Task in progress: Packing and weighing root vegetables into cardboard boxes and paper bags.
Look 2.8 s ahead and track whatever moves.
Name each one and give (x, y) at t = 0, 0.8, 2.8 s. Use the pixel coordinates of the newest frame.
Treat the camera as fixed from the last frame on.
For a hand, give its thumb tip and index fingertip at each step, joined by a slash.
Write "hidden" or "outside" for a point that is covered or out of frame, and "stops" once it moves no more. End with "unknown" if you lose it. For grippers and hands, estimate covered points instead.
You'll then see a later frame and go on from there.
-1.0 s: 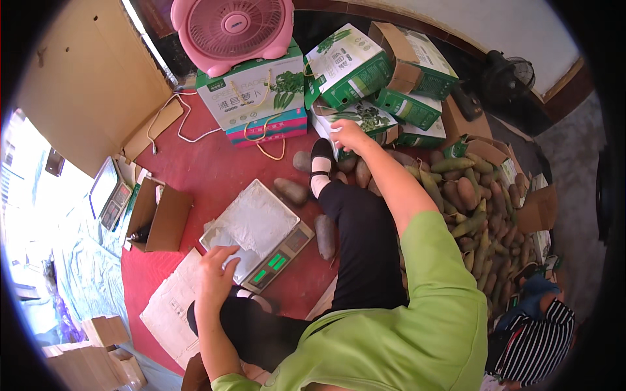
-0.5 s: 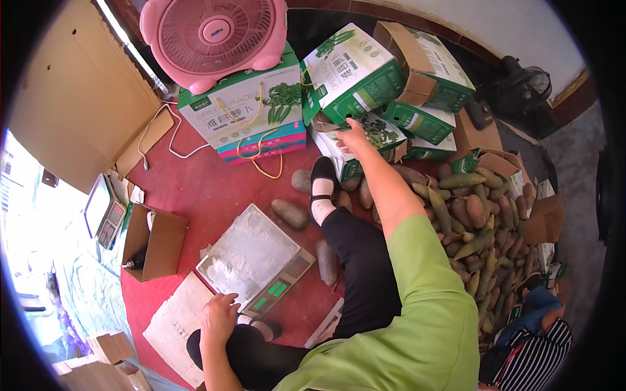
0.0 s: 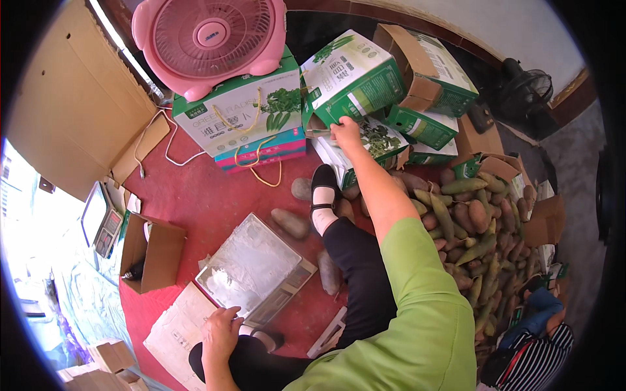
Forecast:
green and white cardboard box: (351, 79) (378, 142) (251, 299)
left hand: (240, 322)/(238, 312) (238, 326)/(234, 318) (206, 334)/(205, 319)
right hand: (326, 129)/(333, 123) (396, 156)/(392, 150) (382, 291)/(382, 284)

